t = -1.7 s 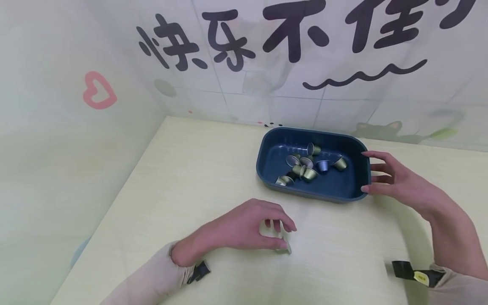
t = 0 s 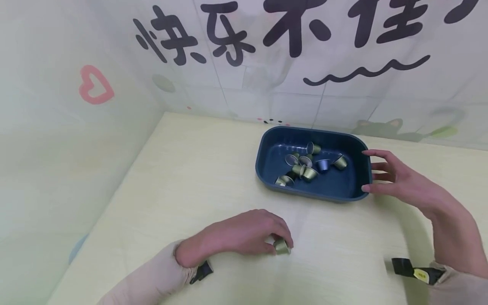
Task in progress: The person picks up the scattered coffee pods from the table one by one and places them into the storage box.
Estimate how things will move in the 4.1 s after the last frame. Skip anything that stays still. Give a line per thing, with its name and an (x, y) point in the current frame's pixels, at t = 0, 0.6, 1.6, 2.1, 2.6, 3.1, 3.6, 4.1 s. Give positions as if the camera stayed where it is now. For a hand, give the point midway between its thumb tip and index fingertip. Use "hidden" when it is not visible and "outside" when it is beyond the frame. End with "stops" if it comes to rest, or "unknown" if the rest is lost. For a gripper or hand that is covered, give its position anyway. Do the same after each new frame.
metallic green-gold coffee pod: (282, 247) (286, 241) (288, 216) (290, 198) (290, 185) (289, 173) (288, 164) (291, 161)
left hand: (276, 250) (280, 245) (283, 221) (284, 202) (285, 186) (283, 173) (281, 164) (283, 162)

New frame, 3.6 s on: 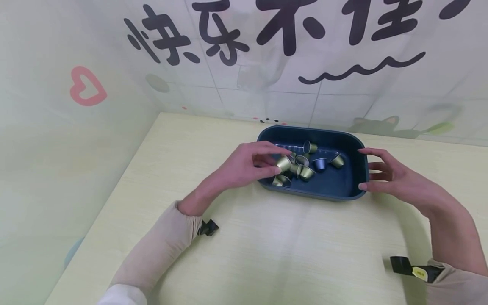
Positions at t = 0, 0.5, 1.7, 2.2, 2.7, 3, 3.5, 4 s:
metallic green-gold coffee pod: (284, 164) (287, 161) (299, 159) (303, 159) (303, 160) (301, 161) (301, 162) (297, 169)
left hand: (277, 164) (279, 162) (292, 159) (296, 160) stops

